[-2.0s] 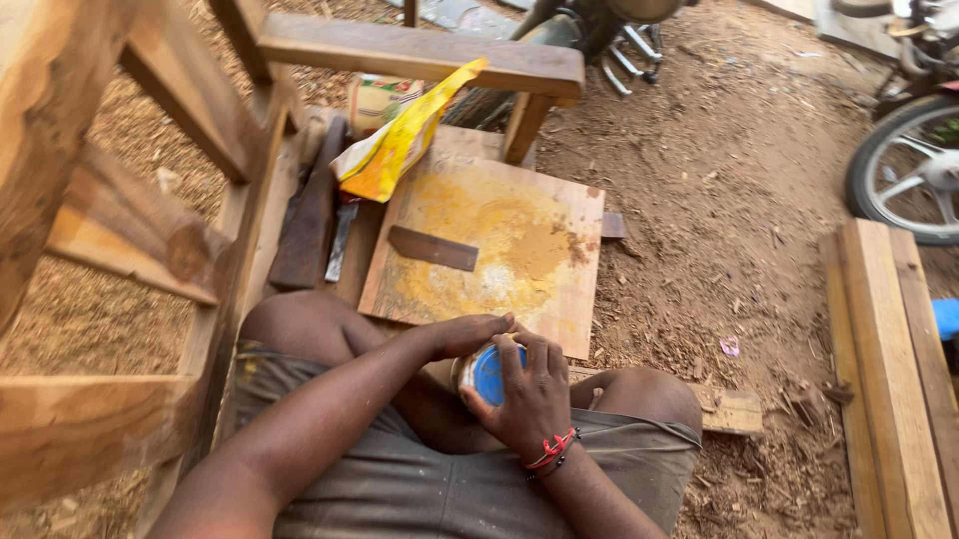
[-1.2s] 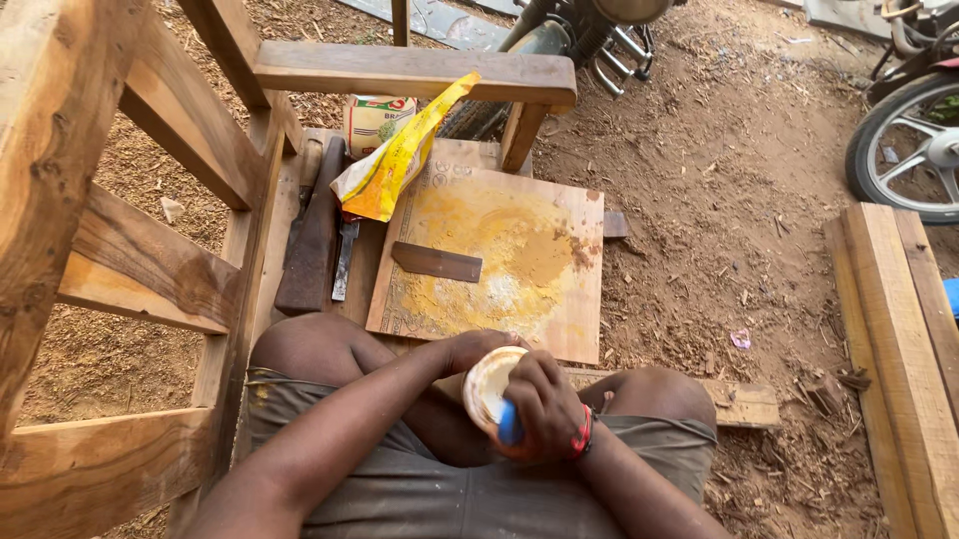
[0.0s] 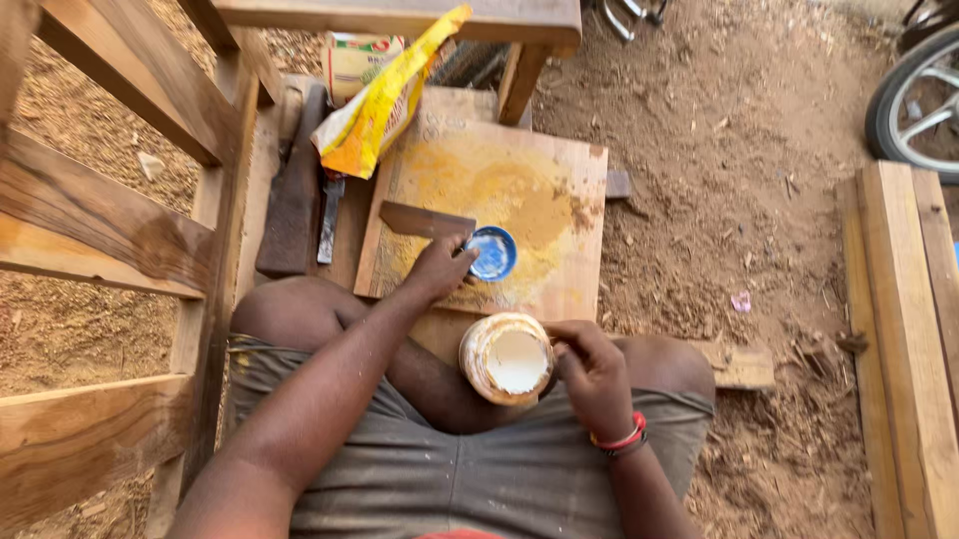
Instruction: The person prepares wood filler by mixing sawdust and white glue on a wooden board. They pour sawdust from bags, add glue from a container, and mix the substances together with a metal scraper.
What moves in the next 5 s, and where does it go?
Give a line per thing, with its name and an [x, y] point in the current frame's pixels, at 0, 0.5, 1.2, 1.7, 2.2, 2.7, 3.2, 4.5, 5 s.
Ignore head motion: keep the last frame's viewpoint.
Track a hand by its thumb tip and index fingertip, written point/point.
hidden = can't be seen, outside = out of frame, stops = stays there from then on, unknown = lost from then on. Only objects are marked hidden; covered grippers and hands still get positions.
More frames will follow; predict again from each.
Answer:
left hand: [476, 253]/[473, 253] [466, 260]/[456, 228] [488, 322]/[495, 308] [484, 337]/[491, 322] [480, 353]/[477, 337] [479, 353]/[478, 338] [474, 353]/[475, 342] [477, 356]/[478, 322] [492, 372]/[472, 343]
right hand: [561, 346]/[555, 326] [541, 373]/[543, 346] [556, 376]/[556, 373] [552, 367]/[555, 350] [547, 372]/[552, 370] [544, 373]/[550, 374] [543, 374]/[553, 369] [527, 424]/[540, 424] [531, 376]/[546, 369]

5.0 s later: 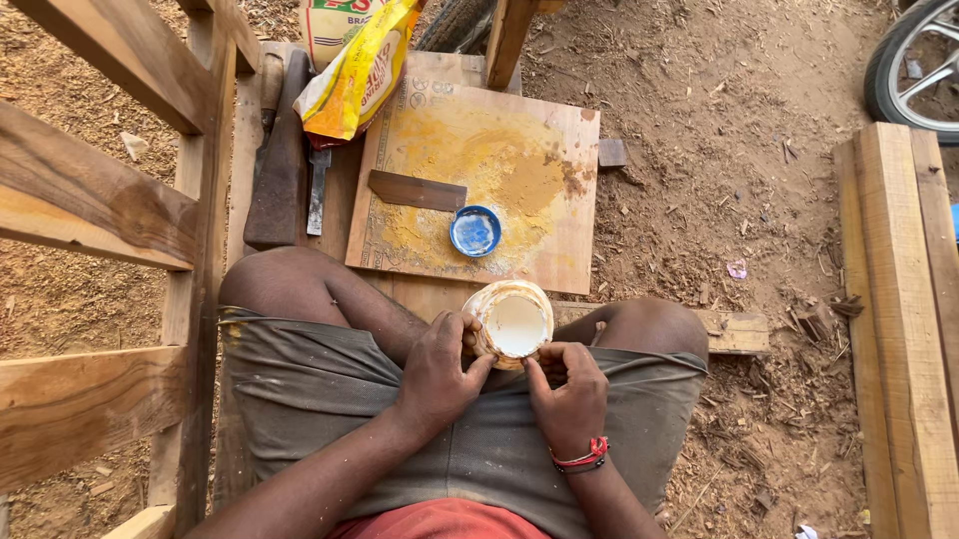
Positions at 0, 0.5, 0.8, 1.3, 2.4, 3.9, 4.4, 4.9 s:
white plastic glue jar: [508, 323] [509, 326] [508, 326] [511, 325] [510, 330] [506, 345] [499, 350] [500, 335]
left hand: [490, 355]/[469, 326] [488, 352]/[478, 342] [482, 347]/[474, 338] [476, 334]/[477, 323] [481, 367]/[491, 350] [473, 288]/[466, 279] [481, 297]/[459, 307] [473, 322]/[478, 312]
right hand: [529, 358]/[545, 350] [531, 358]/[545, 356] [531, 358]/[544, 356] [532, 358]/[547, 356] [540, 351]/[548, 351] [538, 312]/[538, 302] [489, 420]/[489, 406] [531, 321]/[545, 307]

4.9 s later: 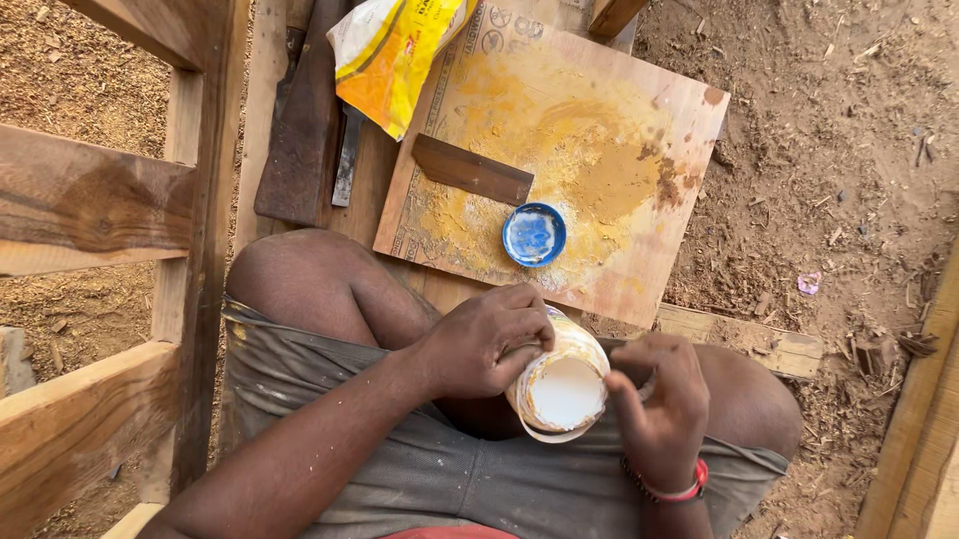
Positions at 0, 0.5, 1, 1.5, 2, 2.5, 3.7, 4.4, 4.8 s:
white plastic glue jar: [559, 380] [565, 369] [570, 367] [571, 373] [572, 364] [565, 372] [558, 378] [561, 395] [567, 393]
left hand: [529, 354]/[538, 345] [530, 372]/[528, 357] [536, 371]/[541, 352] [543, 380]/[539, 366] [542, 364]/[551, 345] [547, 357]/[547, 346] [546, 358]/[561, 347] [564, 366]/[566, 355] [563, 356]/[558, 344]
right hand: [601, 374]/[620, 357] [601, 329]/[585, 314] [614, 320]/[585, 306] [617, 320]/[586, 307] [620, 314]/[587, 301] [615, 326]/[580, 307] [615, 331]/[571, 318] [620, 343]/[577, 328] [620, 339]/[577, 329]

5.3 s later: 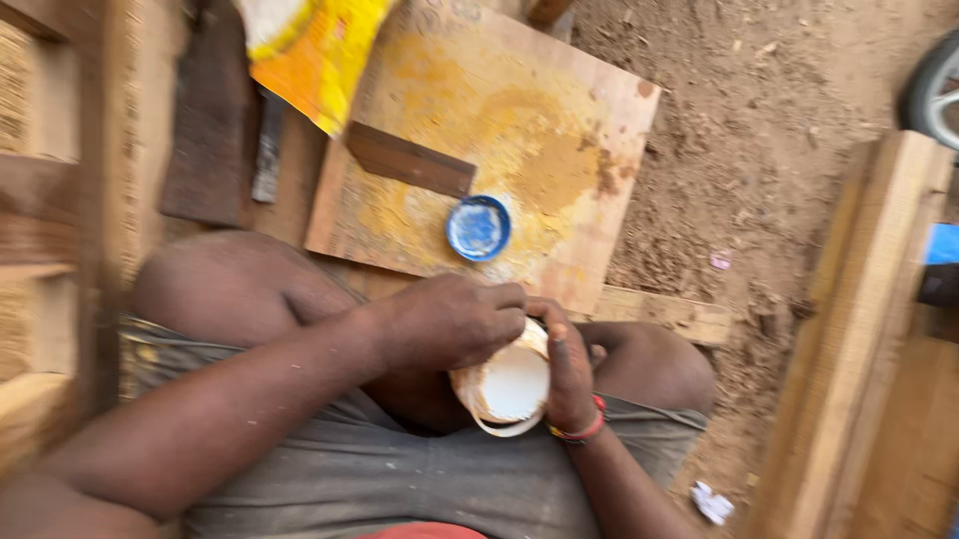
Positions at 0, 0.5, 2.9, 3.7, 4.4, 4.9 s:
white plastic glue jar: [505, 377] [504, 385] hidden [493, 337] [481, 366] [491, 358]
left hand: [501, 342]/[495, 330] [503, 360]/[504, 350] [512, 304]/[552, 295] [536, 277]/[540, 264] [507, 251]/[511, 248] [506, 267]/[515, 263]

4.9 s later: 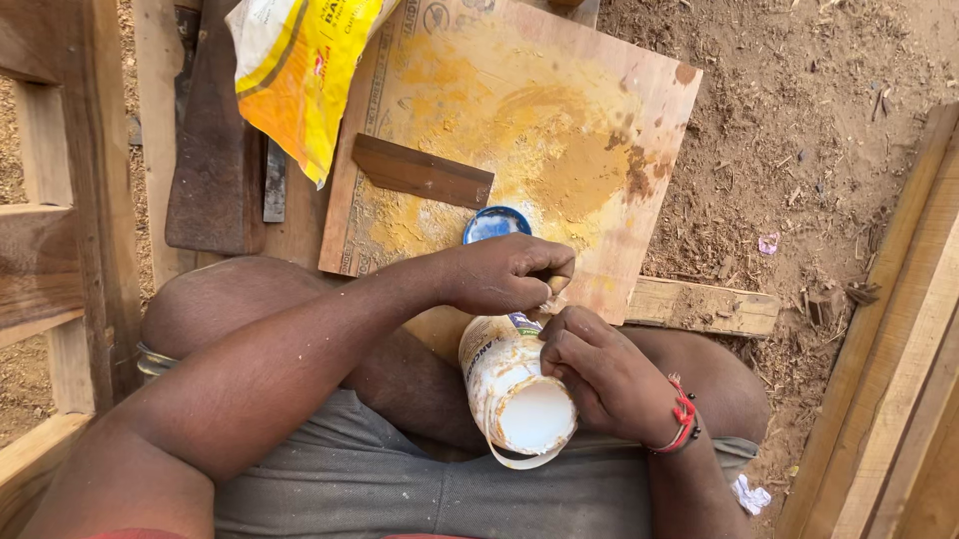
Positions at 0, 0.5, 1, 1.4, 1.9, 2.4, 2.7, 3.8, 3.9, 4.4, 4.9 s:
white plastic glue jar: [518, 389] [520, 386] [520, 386] [520, 386] [520, 386] [520, 386] [531, 386] [526, 375] [525, 371] [522, 357] [531, 379]
left hand: [537, 297]/[546, 293] [536, 306]/[541, 300] [517, 233]/[521, 226] [526, 233]/[529, 219] [518, 356]/[550, 352] [520, 347]/[525, 346] [512, 331]/[510, 322] [504, 279]/[506, 272] [500, 276]/[502, 267] [473, 291]/[489, 279] [494, 377]/[493, 365]
right hand: [555, 375]/[553, 371] [586, 364]/[578, 356] [580, 323]/[586, 332] [541, 306]/[530, 274] [593, 277]/[584, 267] [587, 406]/[588, 382] [581, 405]/[585, 390] [576, 388]/[588, 377] [576, 386]/[585, 379] [600, 366]/[596, 359] [582, 384]/[587, 370]

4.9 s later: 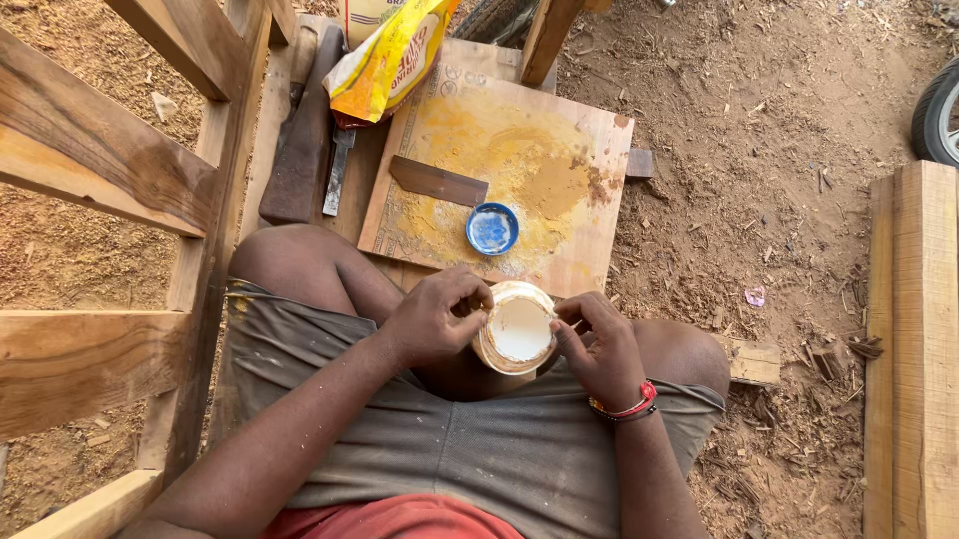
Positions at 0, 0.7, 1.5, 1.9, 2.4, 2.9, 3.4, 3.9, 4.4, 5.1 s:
left hand: [483, 316]/[482, 307] [487, 331]/[486, 320] [493, 318]/[490, 313] [486, 318]/[488, 307] [484, 323]/[481, 316] [489, 324]/[494, 306] [492, 307]/[492, 301] [491, 315]/[492, 302] [467, 286]/[469, 281] [422, 281]/[423, 269]
right hand: [555, 322]/[559, 313] [553, 322]/[557, 318] [554, 321]/[558, 317] [554, 320]/[558, 316] [553, 321]/[556, 315] [554, 313]/[544, 296] [552, 313]/[541, 296] [556, 313]/[545, 292] [551, 312]/[539, 292] [515, 245]/[506, 213]

